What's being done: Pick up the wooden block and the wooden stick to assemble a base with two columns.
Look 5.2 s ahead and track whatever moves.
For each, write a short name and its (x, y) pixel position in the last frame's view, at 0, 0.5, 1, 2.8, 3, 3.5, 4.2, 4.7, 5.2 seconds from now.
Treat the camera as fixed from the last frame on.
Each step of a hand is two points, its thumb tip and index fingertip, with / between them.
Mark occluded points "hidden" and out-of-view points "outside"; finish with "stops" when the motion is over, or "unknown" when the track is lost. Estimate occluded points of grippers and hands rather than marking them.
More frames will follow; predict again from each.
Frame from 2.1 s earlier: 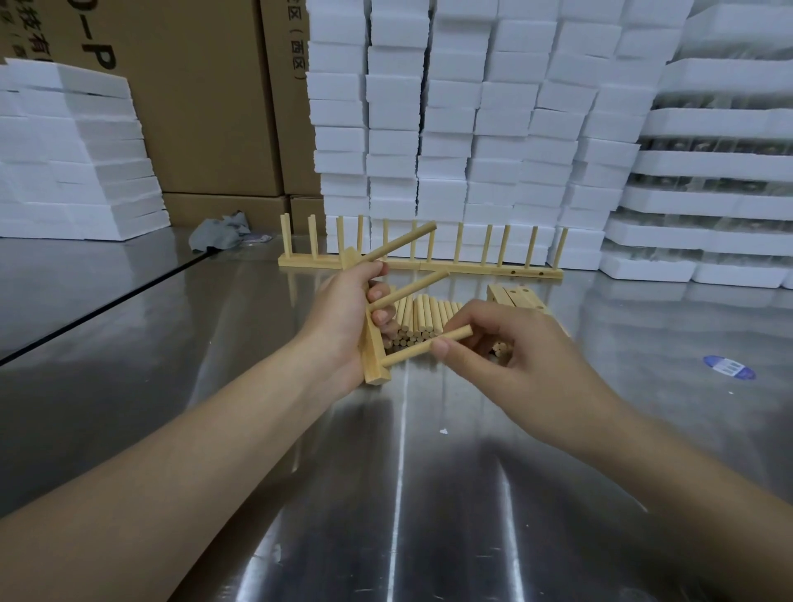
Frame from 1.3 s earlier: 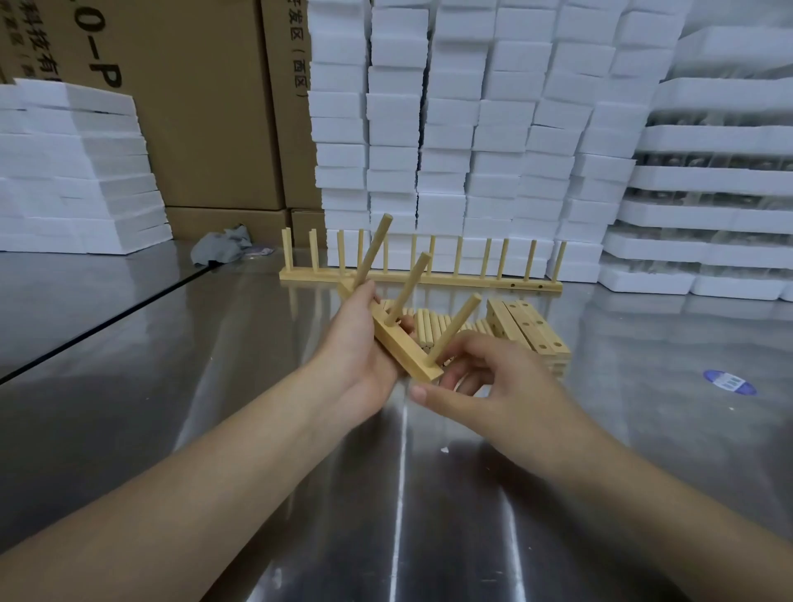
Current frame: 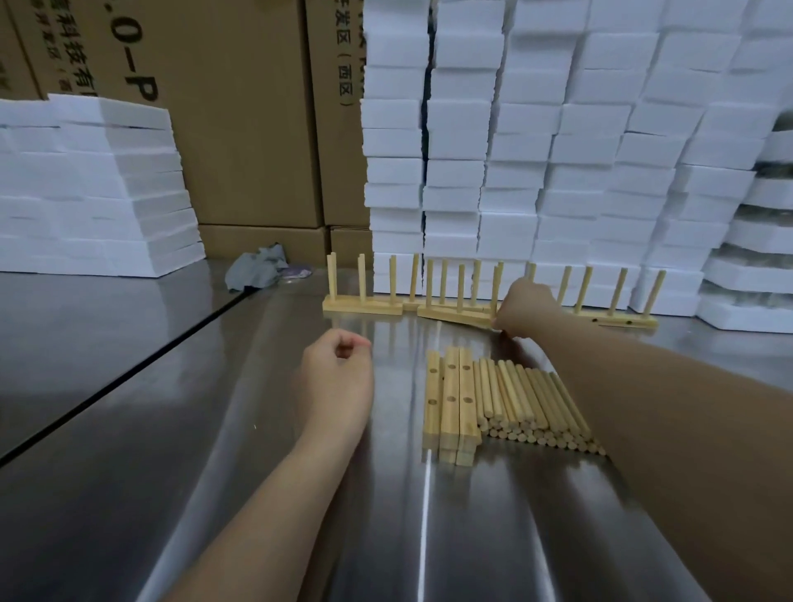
wooden base with three pegs: (460, 312) (447, 307) (442, 305) (463, 307) stops
right hand: (509, 321)/(510, 318) (502, 309)/(495, 310) (496, 308)/(490, 306) unknown

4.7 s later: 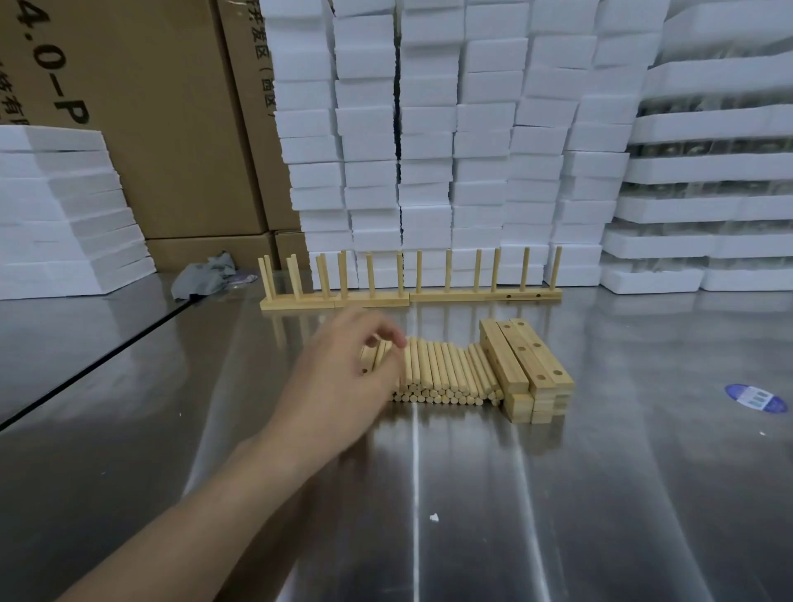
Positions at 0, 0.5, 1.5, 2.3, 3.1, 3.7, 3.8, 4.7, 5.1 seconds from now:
wooden block with holes: (503, 354) hidden hidden (443, 428) (444, 460) stops
wooden stick: hidden hidden hidden hidden (421, 373) (421, 335) (412, 331) (455, 352) (457, 356)
second wooden stick: hidden hidden hidden hidden hidden (429, 370) (422, 417) stops

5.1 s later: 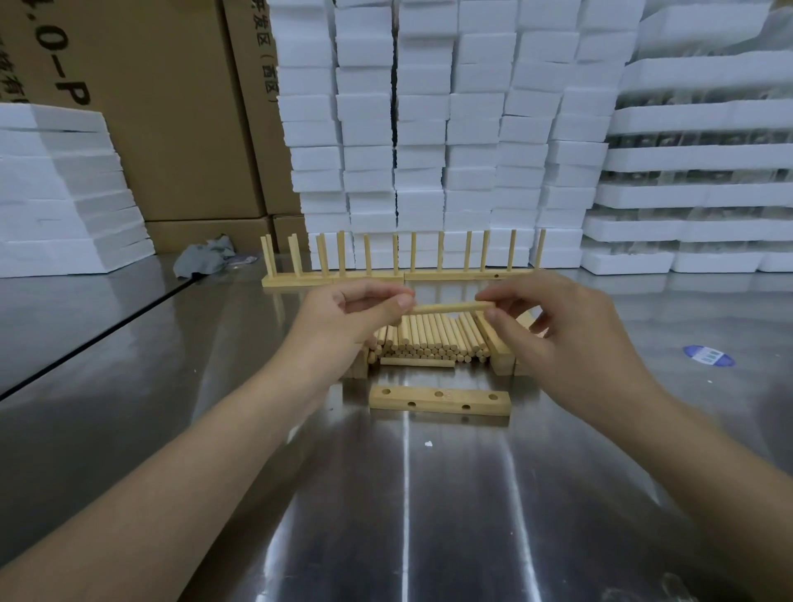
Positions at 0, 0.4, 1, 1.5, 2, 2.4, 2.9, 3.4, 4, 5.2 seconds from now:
wooden block with holes: (440, 400) (440, 400) (442, 401) (442, 402) (470, 407) (477, 407) (489, 415) (484, 409) (482, 411) (483, 403)
wooden stick: (449, 308) (435, 312) (390, 353) (393, 356) (424, 362) (436, 361) (440, 367) (443, 364) (445, 366) (450, 354)
left hand: (405, 300)/(409, 291) (421, 301)/(426, 287) (393, 337)/(403, 324) (391, 339)/(406, 340) (419, 345)/(432, 335) (438, 390)/(432, 374) (444, 419)/(440, 406) (453, 425)/(438, 410) (454, 426)/(435, 406) (455, 410)/(445, 399)
right hand: (491, 309)/(478, 302) (453, 345)/(460, 346) (457, 399)/(453, 386) (459, 403)/(454, 390) (450, 384)/(448, 365) (444, 333)/(433, 324) (436, 359)/(433, 344) (432, 355)/(423, 351) (430, 364)/(440, 362) (438, 352)/(450, 350)

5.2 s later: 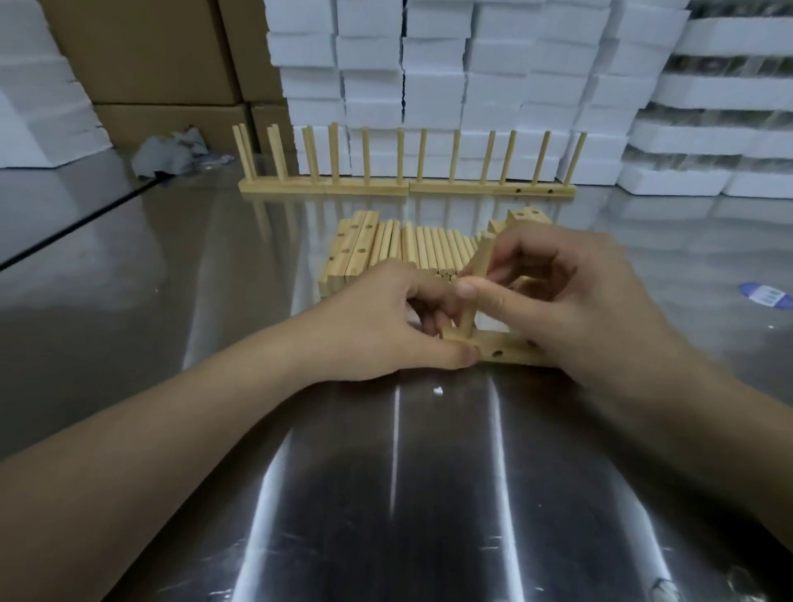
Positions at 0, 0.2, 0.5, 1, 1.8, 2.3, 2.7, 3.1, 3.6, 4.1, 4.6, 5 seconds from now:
wooden block with holes: (511, 349) (495, 317) (408, 289) (429, 271) (444, 256) (450, 253) (459, 258) (471, 256) (457, 277) (452, 260) (458, 249) (461, 241)
wooden stick: (475, 287) (548, 199) (510, 241) (511, 249) (522, 259) (516, 267) (515, 274) (514, 280) (532, 285) (487, 273) (521, 280) (499, 278)
left hand: (472, 353)/(461, 340) (472, 259)/(476, 267) (436, 198)/(467, 238) (439, 201)/(469, 282) (459, 202)/(471, 291) (459, 199)/(469, 289) (455, 220)/(466, 307) (464, 225)/(470, 306) (498, 244)/(504, 301) (476, 257)/(471, 310) (485, 245)/(476, 289) (465, 241)/(476, 259)
right hand: (460, 284)/(475, 281) (535, 194)/(549, 200) (498, 246)/(496, 246) (514, 228)/(513, 277) (509, 227)/(519, 295) (504, 229)/(547, 289) (506, 244)/(525, 308) (504, 243)/(508, 303) (500, 248)/(532, 292) (499, 250)/(509, 318) (496, 246)/(512, 300) (456, 319)/(483, 307)

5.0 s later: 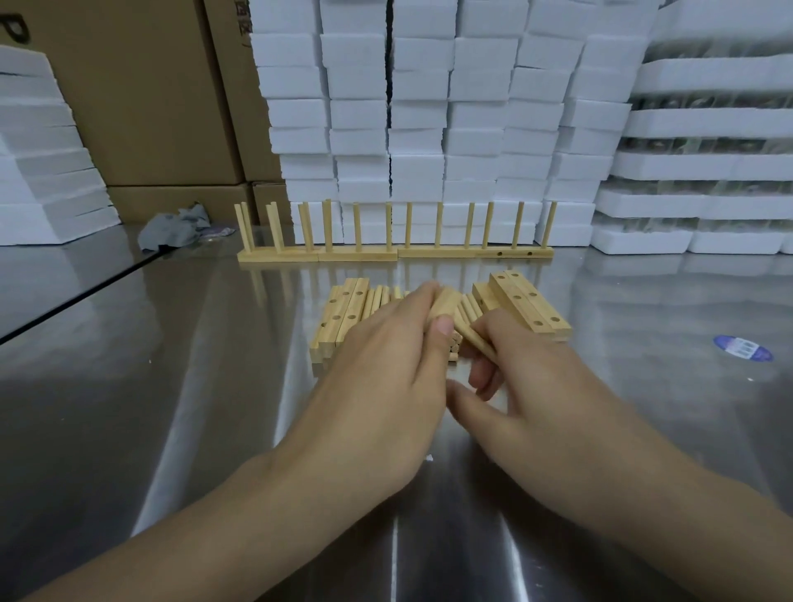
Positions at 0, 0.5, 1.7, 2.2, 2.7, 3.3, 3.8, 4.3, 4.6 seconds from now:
wooden block with holes: (442, 308) (497, 320) hidden (434, 301) (521, 331) (418, 422) (468, 333) (466, 349) (470, 336)
wooden stick: (480, 343) (505, 354) hidden (465, 383) (462, 359) (459, 328) (502, 330) (503, 365) (497, 366)
left hand: (446, 309)/(459, 324) (504, 331)/(519, 259) (519, 302)/(570, 304) (421, 243)/(430, 238) (474, 279)/(553, 323) (405, 259)/(466, 299) (449, 281)/(474, 400) (452, 283)/(441, 401) (464, 246)/(489, 321)
right hand: (441, 383)/(467, 370) (458, 397)/(506, 414) unknown

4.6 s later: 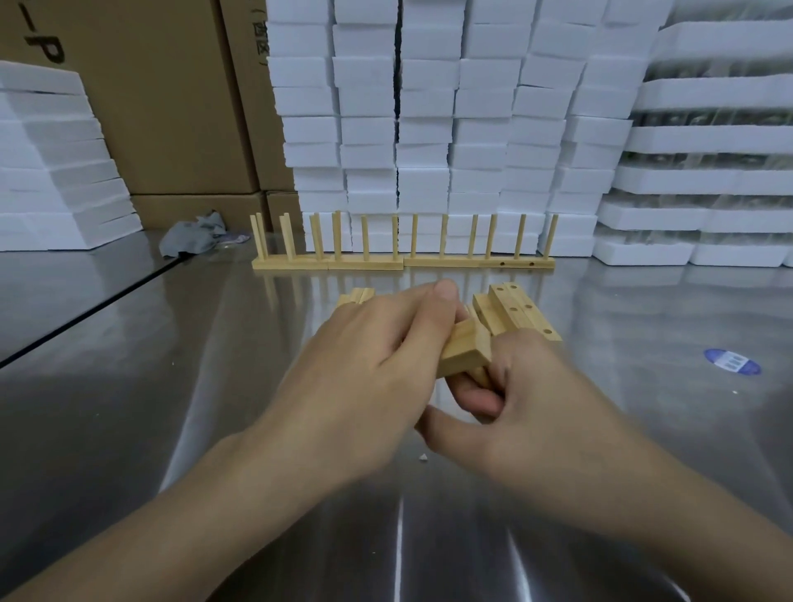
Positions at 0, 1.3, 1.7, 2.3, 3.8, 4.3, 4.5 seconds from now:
wooden block with holes: (456, 351) (427, 302) (484, 317) (499, 329) (427, 292) (425, 293) (429, 324)
wooden stick: (481, 377) hidden hidden hidden (492, 357) (527, 300) (531, 294)
left hand: (449, 275)/(475, 337) (433, 290)/(437, 226) (495, 316)/(515, 216) (504, 367)/(538, 236) (471, 337)/(477, 333) (431, 284)/(461, 263) (431, 299)/(469, 306)
right hand: (410, 413)/(498, 425) (425, 446)/(422, 446) (417, 428)/(420, 434) (505, 325)/(519, 354) (433, 404)/(513, 381) (496, 280)/(480, 297) (498, 284)/(489, 303)

